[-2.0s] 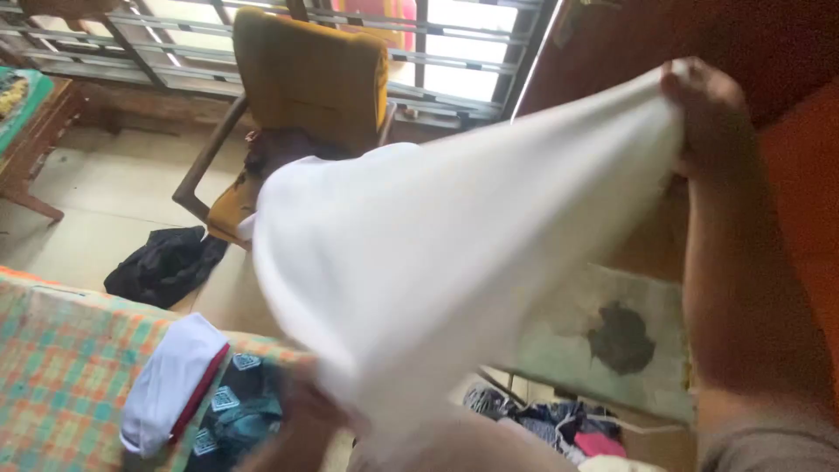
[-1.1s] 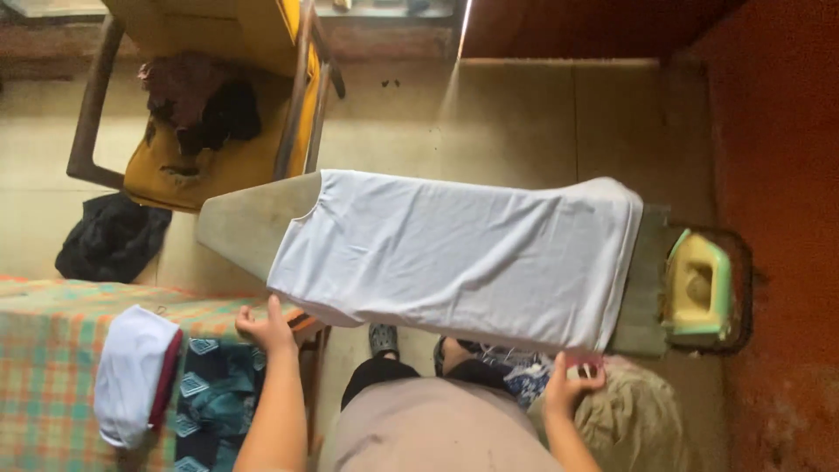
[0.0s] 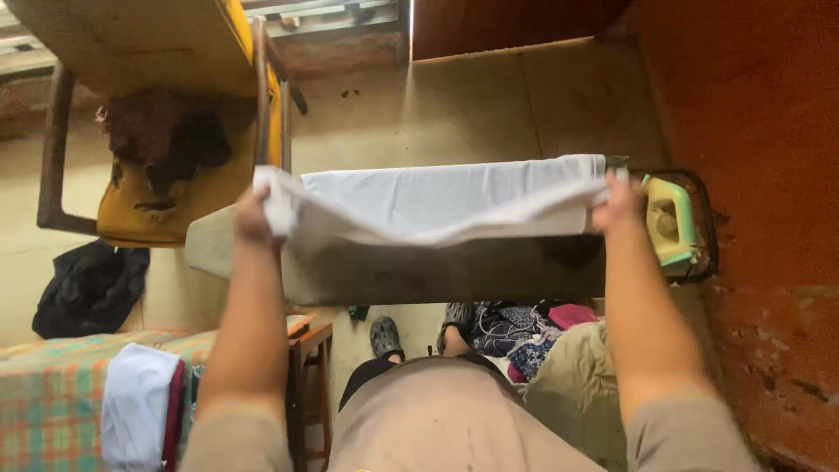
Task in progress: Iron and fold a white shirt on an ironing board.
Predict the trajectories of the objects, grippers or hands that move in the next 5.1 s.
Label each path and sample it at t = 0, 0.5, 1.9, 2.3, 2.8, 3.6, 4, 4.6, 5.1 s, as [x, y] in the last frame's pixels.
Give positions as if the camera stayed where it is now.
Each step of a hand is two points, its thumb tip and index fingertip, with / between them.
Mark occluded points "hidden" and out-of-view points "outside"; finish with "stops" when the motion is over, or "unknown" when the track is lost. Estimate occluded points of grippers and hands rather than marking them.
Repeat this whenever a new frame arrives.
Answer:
white T-shirt: [433, 207] [401, 117] [441, 238] [448, 238] [465, 245] [465, 242] [447, 244] [425, 222] [460, 245]
left hand: [258, 184]/[271, 173] [193, 161]/[210, 136] [307, 350]/[306, 345] [304, 355]/[306, 347] [310, 368]/[316, 357] [373, 277]/[376, 253] [323, 240]/[303, 221] [576, 248]/[606, 238] [569, 200]/[582, 200]
right hand: [614, 169]/[617, 167] [647, 111]/[655, 107] [590, 281]/[618, 273] [486, 318]/[494, 314] [375, 340]/[365, 335] [458, 269]/[468, 249] [565, 248]/[591, 227] [566, 275]/[587, 270] [577, 282]/[590, 287]

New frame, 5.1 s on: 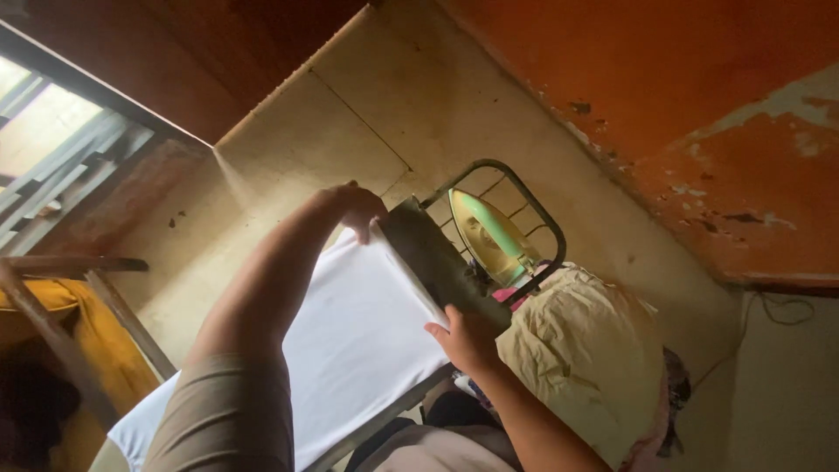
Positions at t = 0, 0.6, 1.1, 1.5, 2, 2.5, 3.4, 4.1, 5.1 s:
white T-shirt: [315, 361] [321, 330] [270, 369] [285, 383] stops
yellow and green iron: [493, 240] [493, 240] [493, 240] [496, 238] [474, 218] [353, 346] [445, 297] [326, 312] [270, 374]
left hand: [369, 251]/[388, 233] [373, 204]/[378, 198] [430, 291]/[397, 259] [452, 344]/[437, 306] [388, 396]/[380, 360] [247, 440]/[214, 425] [289, 439]/[264, 420] outside [258, 421]/[227, 402]
right hand: [428, 328]/[448, 314] [445, 321]/[463, 331] [467, 293]/[488, 280] [480, 217]/[498, 197] [466, 223]/[472, 203] [329, 350]/[330, 319] [416, 283]/[423, 255] [298, 311]/[291, 281] [244, 375]/[241, 354]

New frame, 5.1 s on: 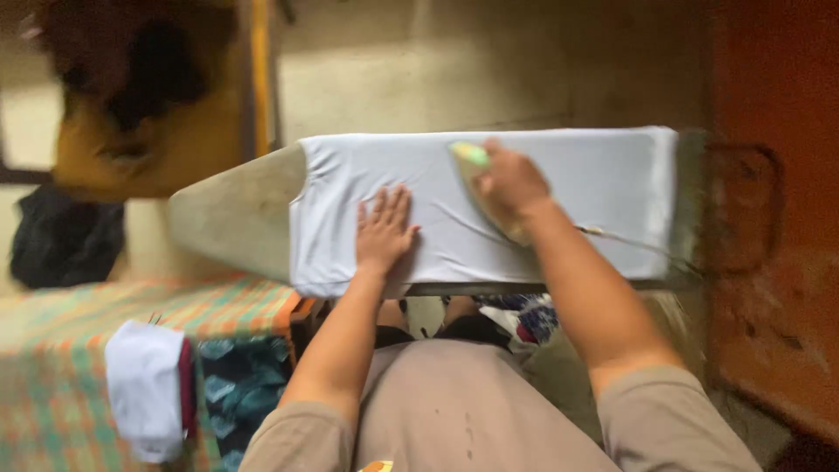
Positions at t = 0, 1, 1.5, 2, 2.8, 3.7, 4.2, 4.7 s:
white T-shirt: [465, 216] [465, 216] [465, 216] [465, 216] [465, 216] [465, 216] [512, 197] [516, 186]
yellow and green iron: [492, 191] [531, 252] [636, 247] [450, 245] [535, 212] [762, 214] [769, 209] [769, 209]
left hand: [416, 225]/[405, 190] [438, 230]/[432, 196] [457, 228]/[453, 200] [381, 231]/[373, 202] [403, 224]/[389, 197] [436, 247]/[413, 221] [332, 272]/[325, 277] [358, 311]/[353, 304]
right hand: [481, 175]/[491, 156] [511, 233]/[527, 212] [612, 217]/[641, 197] [434, 229]/[447, 205] [529, 189]/[554, 166] [733, 190]/[761, 171] [598, 284]/[613, 260] [423, 295]/[423, 286]

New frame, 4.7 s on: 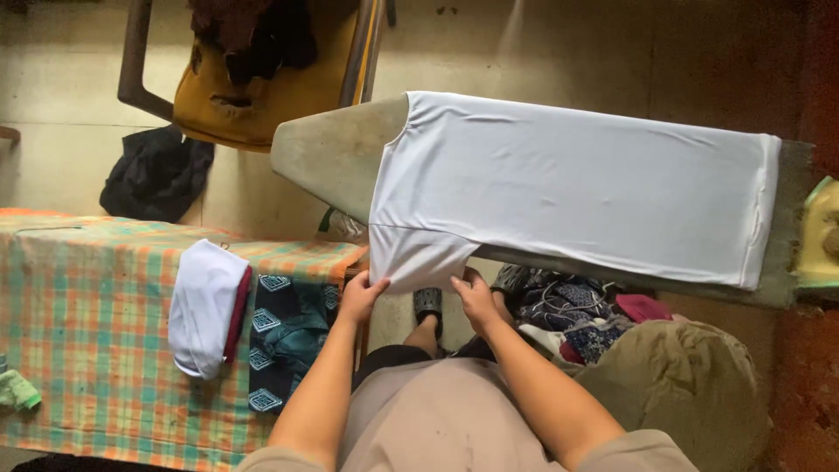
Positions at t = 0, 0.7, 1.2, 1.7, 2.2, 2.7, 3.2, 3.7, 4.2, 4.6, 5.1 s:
white T-shirt: [564, 187] [553, 184] [560, 185] [552, 185] [545, 193] [538, 196] [538, 205] [537, 188] [540, 182] [532, 186] [548, 187]
left hand: [388, 281]/[384, 275] [367, 188]/[356, 181] [376, 201]/[358, 193] [422, 195]/[431, 174] [381, 261]/[390, 239] [378, 276]/[398, 263] [379, 315]/[397, 298] [373, 235]/[381, 232] [368, 196]/[338, 179] [368, 212]/[362, 196] [332, 214]/[329, 212]
right hand: [454, 275]/[455, 269] [487, 213]/[498, 203] [501, 243]/[501, 227] [708, 279]/[700, 264] [711, 288]/[700, 272] [705, 293]/[694, 281] [711, 321]/[701, 309] [708, 276]/[702, 269] [686, 256]/[712, 248] [694, 258]/[698, 257] [771, 257]/[769, 253]

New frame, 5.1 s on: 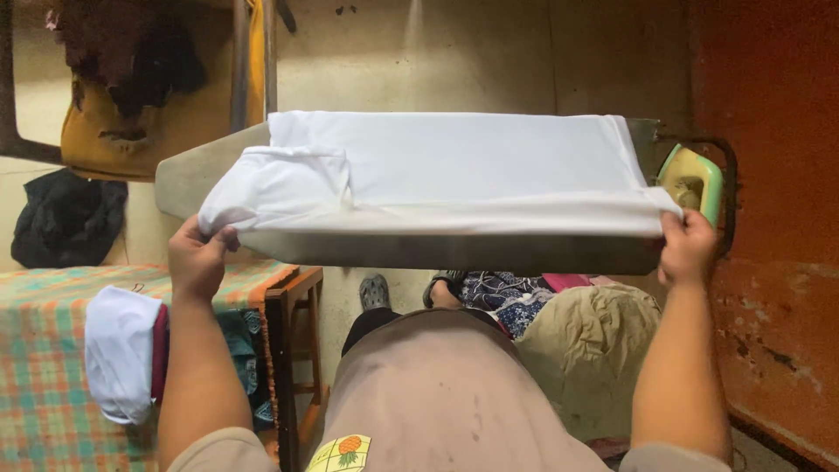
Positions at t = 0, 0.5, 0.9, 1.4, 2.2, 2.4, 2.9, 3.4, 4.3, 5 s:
white T-shirt: [452, 173] [433, 193] [440, 190] [449, 193] [465, 189] [461, 192] [450, 207] [459, 207] stops
left hand: [234, 228]/[230, 226] [274, 272]/[270, 265] [326, 218]/[321, 187] [314, 188]/[318, 160] [282, 240]/[275, 227] [286, 242]/[264, 220] [283, 253]/[263, 243] [302, 275]/[291, 262] [328, 254]/[320, 221] [497, 285]/[517, 260]
right hand: [665, 213]/[664, 209] [601, 260]/[603, 261] [597, 246]/[612, 244] [613, 232]/[621, 226] [629, 247]/[640, 240] [619, 251]/[633, 238] [497, 230]/[507, 214] [367, 175]/[373, 159] [347, 205]/[349, 169] [548, 282]/[554, 251]

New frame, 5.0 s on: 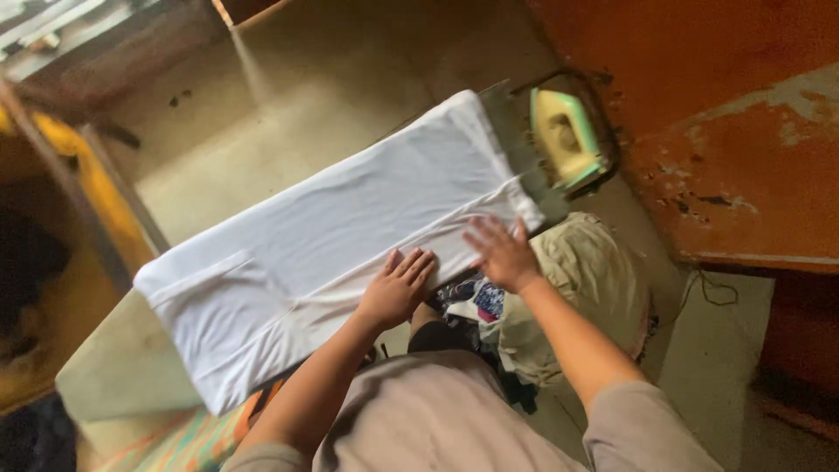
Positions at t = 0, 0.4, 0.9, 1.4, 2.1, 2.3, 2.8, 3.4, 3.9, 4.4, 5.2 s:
yellow and green iron: [566, 136] [550, 144] [591, 151] [522, 257] [465, 243] [427, 262] [397, 263] [343, 308] [298, 304] [250, 284] [264, 328]
left hand: [426, 293]/[432, 261] [512, 247]/[507, 200] [517, 246]/[512, 201] [447, 248]/[458, 217] [403, 276]/[378, 240] [358, 282]/[341, 250] [323, 287]/[324, 283] [305, 339]/[259, 320] [307, 347]/[242, 338] [309, 346]/[238, 345] [287, 356]/[290, 368]
right hand: [469, 262]/[460, 232] [548, 149]/[573, 120] [604, 166]/[613, 156] [517, 252]/[530, 246] [444, 253]/[458, 234] [418, 277]/[417, 258] [380, 273]/[387, 254] [340, 334]/[343, 307] [288, 313]/[292, 286] [232, 296]/[242, 274] [265, 344]/[263, 317]

